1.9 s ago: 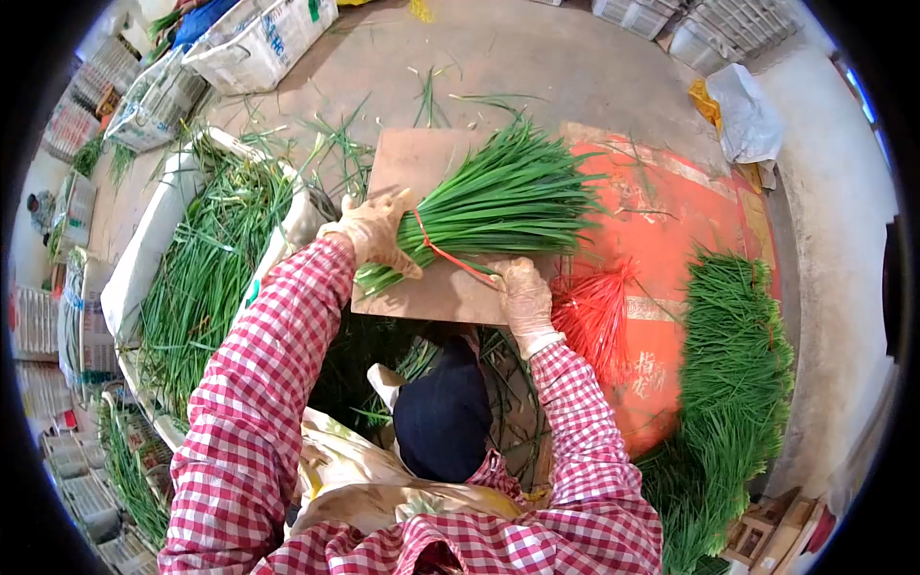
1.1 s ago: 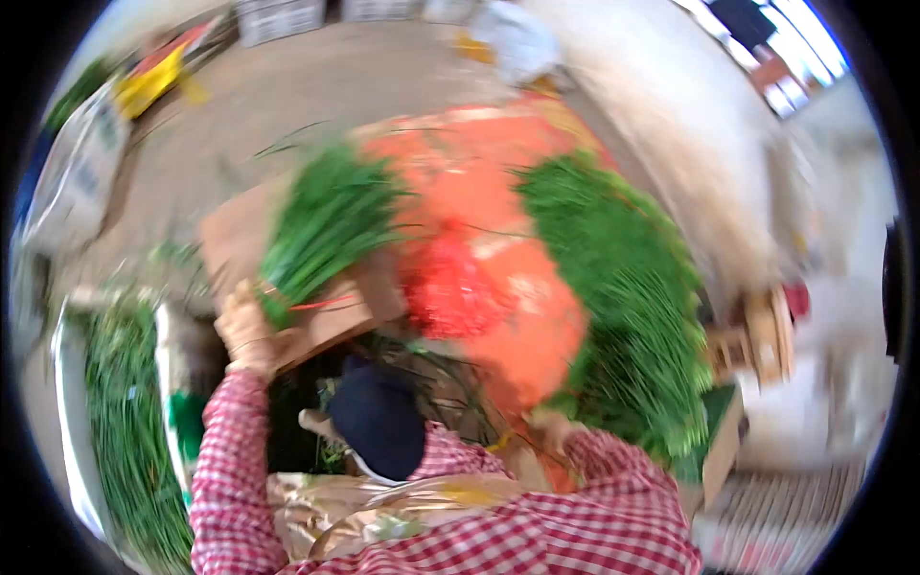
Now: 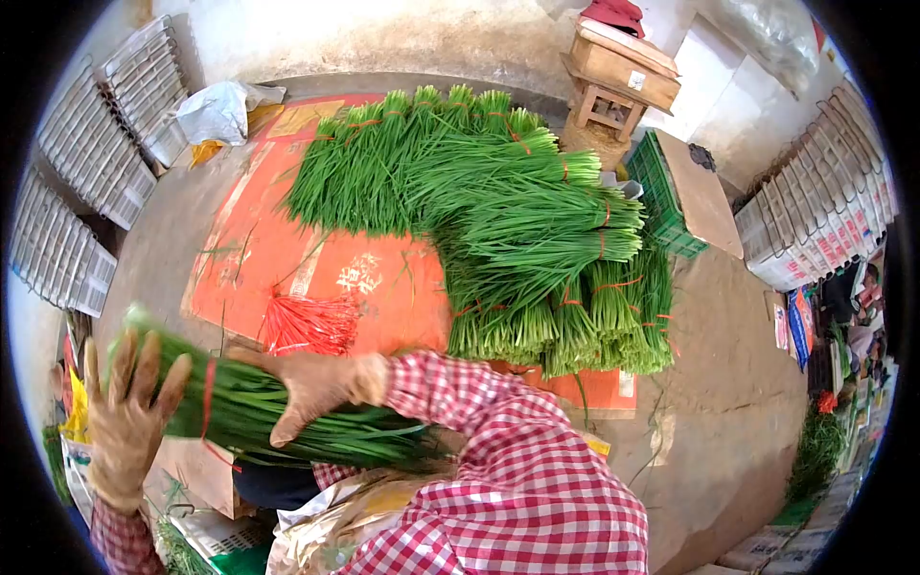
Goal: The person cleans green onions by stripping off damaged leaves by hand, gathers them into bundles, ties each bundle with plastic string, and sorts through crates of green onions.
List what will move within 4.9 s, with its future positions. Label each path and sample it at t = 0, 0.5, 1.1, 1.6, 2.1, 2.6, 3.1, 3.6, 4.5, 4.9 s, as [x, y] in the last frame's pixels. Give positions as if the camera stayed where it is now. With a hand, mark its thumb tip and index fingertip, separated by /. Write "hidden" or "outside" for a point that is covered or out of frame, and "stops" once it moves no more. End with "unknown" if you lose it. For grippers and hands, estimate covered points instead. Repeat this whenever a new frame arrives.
tied green onion bundle: [273, 405] [482, 236] [508, 199] [508, 199] hidden hidden hidden hidden hidden hidden
red plastic string: hidden hidden hidden hidden hidden hidden [190, 452] [188, 471] [203, 446] [193, 523]
white lined crate of green onions: [208, 546] [208, 546] [208, 546] [208, 546] [208, 546] [208, 546] [208, 546] [208, 546] outside outside
left hand: [151, 392]/[169, 353] [157, 421]/[139, 366] [230, 442]/[205, 396] [232, 476]/[220, 463] [243, 477]/[242, 471] [281, 517]/[275, 509] [301, 541]/[302, 539] [291, 551]/[287, 548] outside outside
right hand: [285, 451]/[230, 366] [562, 184]/[532, 184] [412, 410]/[417, 406] [401, 382]/[413, 379] [301, 352]/[305, 341] [189, 374]/[198, 379] [203, 459]/[213, 461] [195, 467]/[200, 465] [176, 428]/[167, 430] [201, 564]/[196, 563]

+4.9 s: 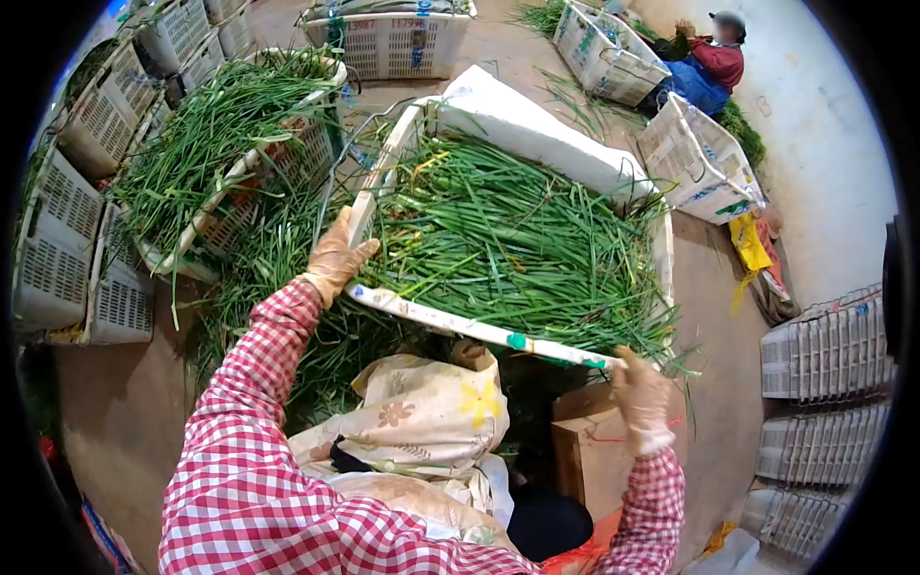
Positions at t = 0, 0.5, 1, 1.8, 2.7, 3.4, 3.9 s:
white lined crate of green onions: [510, 237] [522, 243] [486, 216] [480, 215] [486, 218] [515, 232] [515, 232]
loose bunch of green onions: hidden hidden hidden [481, 169] [462, 171] [457, 190] [462, 225]
left hand: [371, 243]/[341, 206] [359, 237]/[347, 207] [363, 235]/[347, 213] [363, 231]/[347, 217] [364, 233]/[347, 219] [411, 139]/[407, 111] [454, 249]/[437, 206]
right hand: [617, 364]/[624, 351] [466, 240]/[488, 204] [474, 244]/[480, 190] [491, 176]/[510, 152] [475, 187]/[486, 169] [479, 228]/[477, 187] [484, 236]/[479, 205]

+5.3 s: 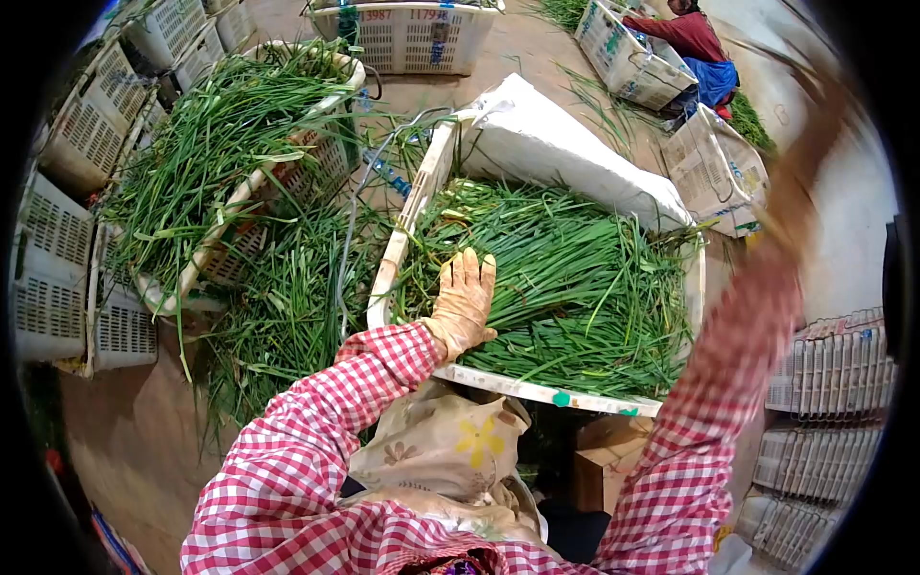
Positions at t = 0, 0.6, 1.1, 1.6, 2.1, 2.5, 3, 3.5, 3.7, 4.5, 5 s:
loose bunch of green onions: [532, 273] [510, 270] [574, 281] [609, 353] [518, 384] [450, 387] [446, 547] [430, 554] [421, 551] [415, 513] [378, 570]
left hand: [492, 334]/[486, 257] [466, 235]/[456, 237] [540, 320]/[528, 312] [555, 464]/[567, 435] [481, 377]/[532, 374] [394, 407]/[457, 414] outside/[454, 532] outside/[437, 564] outside/[442, 554] [458, 520]/[496, 457] [291, 393]/[307, 369]
right hand: [664, 81]/[684, 55] [513, 296]/[506, 317] [559, 304]/[529, 291] [636, 387]/[609, 358] [473, 454]/[534, 407] [464, 549]/[520, 490] [528, 528]/[494, 536] [508, 542]/[501, 520] [488, 552]/[500, 533] [482, 550]/[488, 534] outside

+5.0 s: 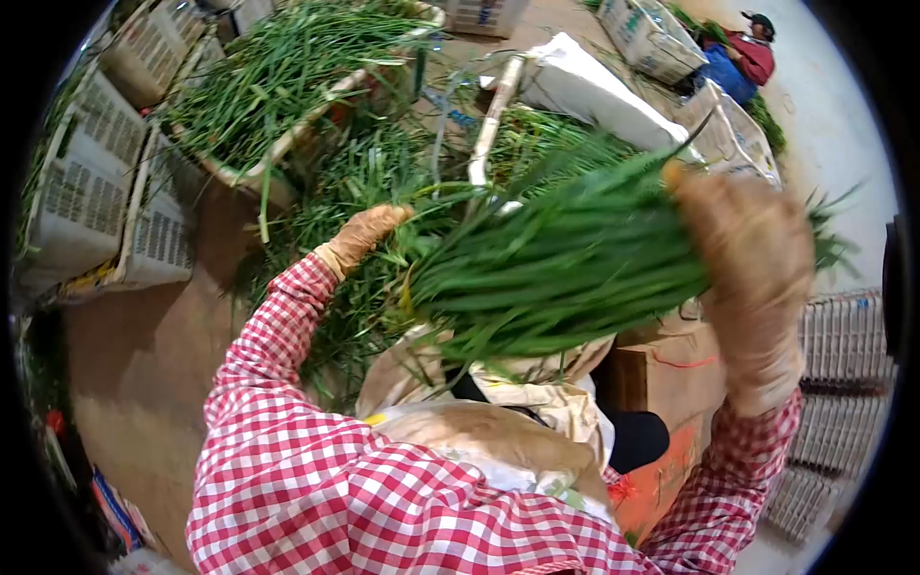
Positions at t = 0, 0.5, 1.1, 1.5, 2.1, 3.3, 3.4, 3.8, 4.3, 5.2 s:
white lined crate of green onions: [575, 137] [575, 137] [575, 137] [575, 137] [575, 137] [600, 177] stops
loose bunch of green onions: [575, 259] [437, 104] [404, 96] [376, 145] [391, 216] [390, 280] [401, 270] [434, 286] [430, 298] [419, 302]
left hand: [403, 224]/[407, 219] [311, 333]/[320, 337] [305, 304]/[416, 313] [298, 122]/[409, 89] [351, 305]/[393, 288] [390, 350]/[396, 320] [402, 346]/[407, 318] [431, 363]/[429, 323] [403, 389]/[407, 352] [403, 364]/[423, 351]
right hand: [690, 227]/[662, 176] outside [470, 3]/[476, 5] [422, 177]/[418, 144] [485, 316]/[441, 269] [620, 254]/[628, 229] [604, 254]/[608, 234] [505, 267]/[540, 200] [639, 190]/[644, 178] [569, 258]/[577, 232]

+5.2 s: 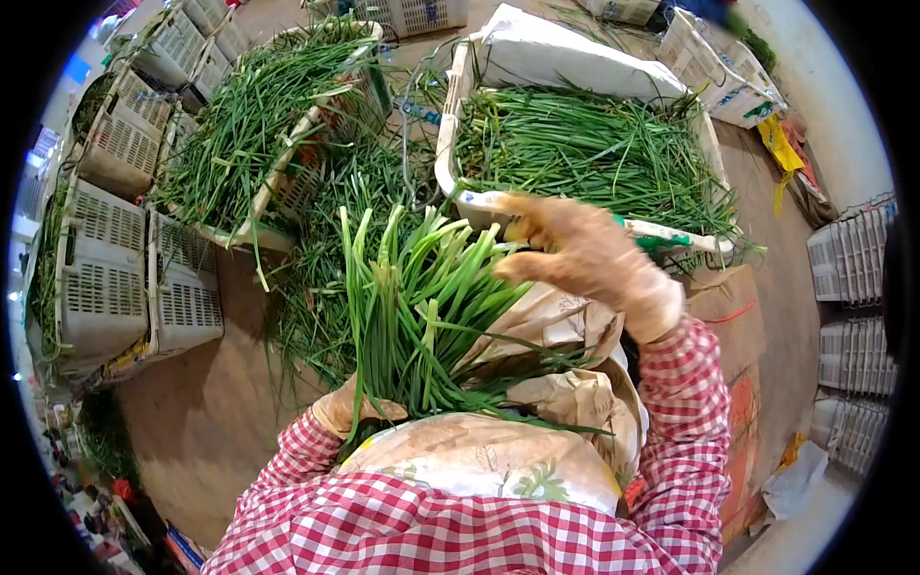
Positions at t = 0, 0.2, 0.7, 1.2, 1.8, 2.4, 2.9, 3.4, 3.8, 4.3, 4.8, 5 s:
loose bunch of green onions: [410, 316] [408, 317] [376, 303] [392, 299] [399, 285] [384, 281] [410, 286] [416, 294] [405, 296] [391, 290] stops
left hand: [405, 379]/[426, 362] [393, 383]/[415, 370] [364, 362]/[400, 350] [414, 385]/[412, 343] [404, 370]/[406, 331] [362, 363]/[410, 347] [387, 349]/[438, 327] [377, 369]/[405, 361] [374, 380]/[408, 368] [358, 377]/[401, 358] [360, 385]/[410, 360] [357, 385]/[404, 359]
right hand: [508, 248]/[524, 213] [496, 245]/[515, 241] [755, 163]/[764, 171] [479, 280]/[469, 259] [442, 278]/[458, 285] [667, 200]/[651, 193] [484, 276]/[485, 265] [611, 227]/[605, 220] [478, 261]/[482, 251] [617, 176]/[642, 161] [550, 273]/[536, 232] [680, 179]/[658, 129]

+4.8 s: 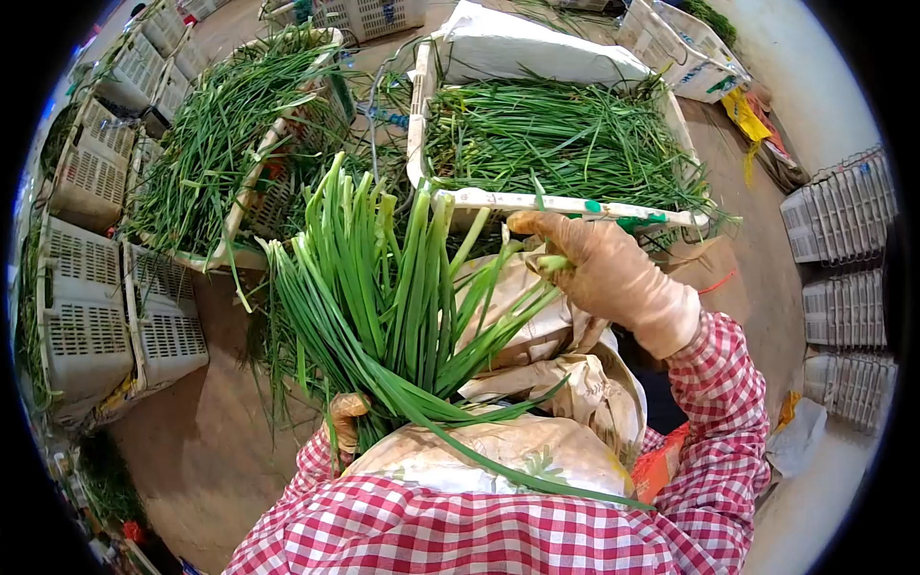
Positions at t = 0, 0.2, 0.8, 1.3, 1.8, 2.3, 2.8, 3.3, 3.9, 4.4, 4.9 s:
loose bunch of green onions: [377, 302] [376, 302] [370, 304] [351, 297] [345, 303] [383, 301] [385, 295] [391, 304] [395, 304] [358, 306] [364, 310]
left hand: [358, 397]/[404, 365] [355, 397]/[398, 366] [353, 397]/[395, 360] [336, 378]/[388, 343] [337, 391]/[393, 352] [366, 373]/[410, 346] [364, 376]/[398, 362] [371, 394]/[405, 378] [358, 389]/[402, 375] [338, 395]/[376, 359] [348, 399]/[388, 356]
right hand: [538, 263]/[520, 224] [656, 159]/[634, 113] [495, 243]/[501, 240] [503, 266]/[509, 254] [628, 180]/[619, 165] [454, 273]/[464, 261] [530, 298]/[534, 287] [493, 256]/[463, 229] [501, 194]/[502, 188] [553, 195]/[559, 190] [470, 261]/[460, 230]

